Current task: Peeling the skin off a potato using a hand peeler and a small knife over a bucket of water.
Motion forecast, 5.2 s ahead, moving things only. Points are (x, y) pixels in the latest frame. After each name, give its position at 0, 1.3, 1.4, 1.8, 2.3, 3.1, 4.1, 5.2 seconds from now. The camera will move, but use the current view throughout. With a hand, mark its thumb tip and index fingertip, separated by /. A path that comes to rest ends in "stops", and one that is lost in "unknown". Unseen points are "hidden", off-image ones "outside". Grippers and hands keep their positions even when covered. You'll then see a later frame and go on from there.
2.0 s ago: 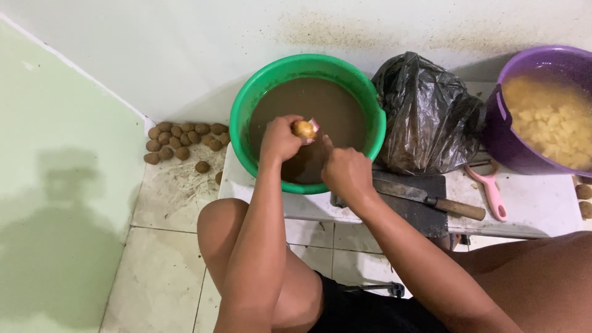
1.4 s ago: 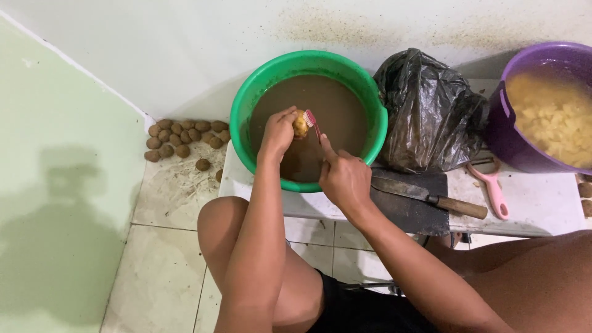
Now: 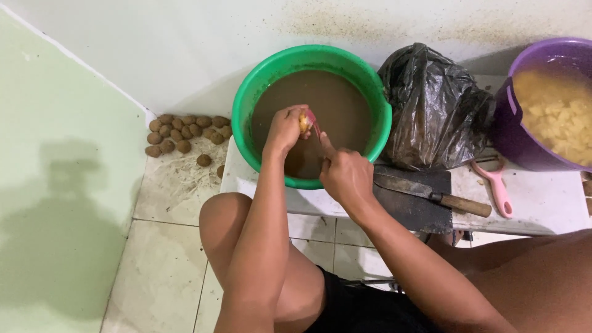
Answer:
left hand: (297, 108)/(308, 108) (304, 116)/(298, 109) (308, 117)/(301, 111) (301, 113)/(297, 109) (303, 115)/(298, 110) (291, 108)/(288, 102) (310, 122)/(311, 106) (290, 103)/(297, 118)
right hand: (331, 161)/(319, 138) (329, 158)/(326, 138) (332, 155)/(328, 134) (330, 157)/(323, 138) (330, 159)/(323, 137) (329, 158)/(321, 133) (332, 152)/(326, 126) (326, 153)/(315, 132)

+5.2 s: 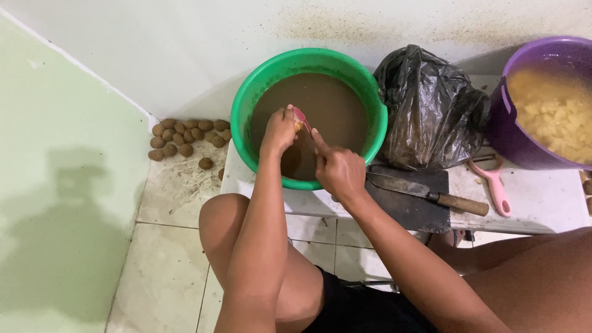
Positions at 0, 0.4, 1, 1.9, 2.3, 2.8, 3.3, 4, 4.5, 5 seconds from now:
yellow potato: (296, 125) (300, 123) (295, 117) (304, 124) (300, 121) (305, 121) (290, 113) (305, 122) (292, 115) (292, 119)
red toothbrush: (309, 129) (314, 125) (316, 126) (317, 121) (313, 124) (320, 121) (308, 129) (318, 119) (312, 126) (311, 125)
left hand: (288, 105)/(295, 120) (292, 108)/(299, 121) (291, 107)/(294, 108) (299, 110)/(304, 128) (293, 106)/(298, 128) (316, 128)/(307, 130) (301, 122)/(288, 106) (314, 132)/(308, 122) (306, 126)/(295, 108) (302, 132)/(293, 111)
right hand: (323, 154)/(312, 133) (327, 151)/(317, 131) (327, 151)/(318, 130) (328, 152)/(320, 127) (323, 151)/(314, 130) (328, 150)/(322, 127) (322, 152)/(312, 132) (330, 149)/(322, 124) (327, 154)/(316, 132) (327, 152)/(315, 132)

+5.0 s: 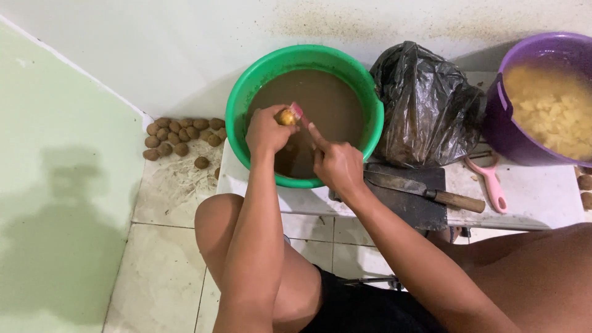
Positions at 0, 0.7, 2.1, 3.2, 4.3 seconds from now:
yellow potato: (286, 117) (284, 116) (298, 121) (287, 103) (294, 109)
red toothbrush: (305, 123) (304, 127) (310, 124) (312, 116) (314, 114)
left hand: (296, 130)/(288, 109) (289, 128)/(286, 106) (296, 131)/(296, 113) (290, 106)/(284, 92) (284, 91)/(295, 96)
right hand: (322, 150)/(309, 130) (319, 153)/(308, 133) (321, 151)/(309, 130) (324, 146)/(316, 123) (325, 145)/(319, 121)

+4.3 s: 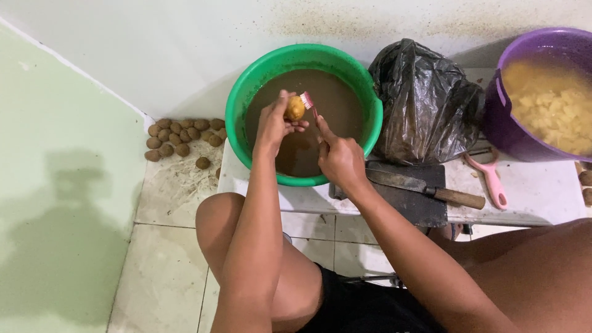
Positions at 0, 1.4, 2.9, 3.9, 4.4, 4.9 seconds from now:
yellow potato: (294, 108) (289, 104) (295, 106) (298, 107) (322, 114) (409, 154)
red toothbrush: (314, 113) (363, 72) (340, 194) (334, 206) stops
black plastic bag of peels: (423, 104) (423, 104) (423, 104) (416, 111) (420, 122) (417, 128)
left hand: (285, 91)/(295, 95) (302, 117)/(284, 93) (297, 100)/(291, 110) (289, 87)/(300, 100) (315, 100)/(322, 101) (410, 147)/(411, 136)
right hand: (325, 144)/(319, 120) (355, 123)/(348, 107) (354, 207)/(353, 201) (414, 77)/(427, 64) (386, 209)/(385, 204) (370, 222)/(363, 217)

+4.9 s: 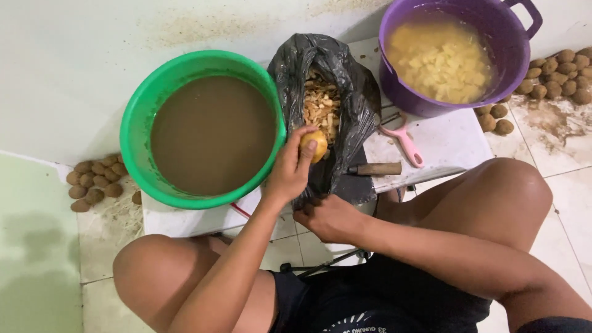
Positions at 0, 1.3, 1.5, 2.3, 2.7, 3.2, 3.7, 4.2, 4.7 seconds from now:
yellow potato: (314, 145) (294, 123) (273, 138) (312, 94) (313, 95) (305, 99) (309, 100) (307, 99) (304, 99)
pink hand peeler: (404, 140) (392, 119) (373, 126) (330, 96) (327, 97) (328, 101) (326, 100) (326, 99) (320, 103)
left hand: (312, 139)/(314, 126) (292, 129)/(286, 104) (273, 143)/(266, 121) (299, 86)/(314, 70) (298, 88)/(315, 74) (290, 91)/(304, 74) (303, 102)/(308, 84) (299, 97)/(310, 77) (289, 94)/(305, 79)
right hand: (306, 216)/(299, 213) (397, 137)/(397, 122) (375, 141)/(376, 125) (332, 102)/(335, 87) (330, 110)/(331, 90) (331, 110)/(329, 91) (328, 109)/(325, 91) (327, 109)/(323, 91) (324, 115)/(320, 100)

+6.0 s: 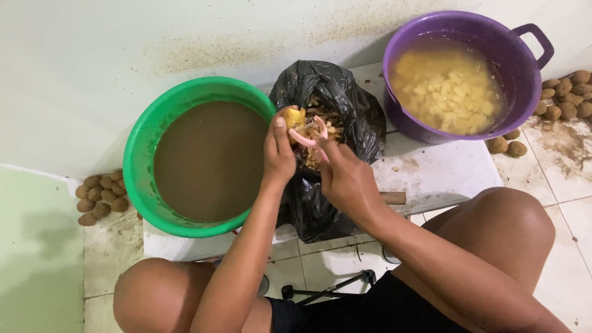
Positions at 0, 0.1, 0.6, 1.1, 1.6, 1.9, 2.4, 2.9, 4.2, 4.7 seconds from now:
pink hand peeler: (317, 145) (318, 146) (325, 138) (328, 145) (351, 146) (354, 132) (332, 126) (317, 132) (321, 132) (318, 137)
right hand: (322, 160)/(317, 146) (322, 161)/(317, 146) (334, 149)/(329, 136) (336, 155)/(327, 141) (360, 157)/(350, 132) (368, 141)/(355, 119) (338, 135)/(330, 110) (324, 144)/(317, 120) (329, 148)/(322, 125) (329, 154)/(318, 129)

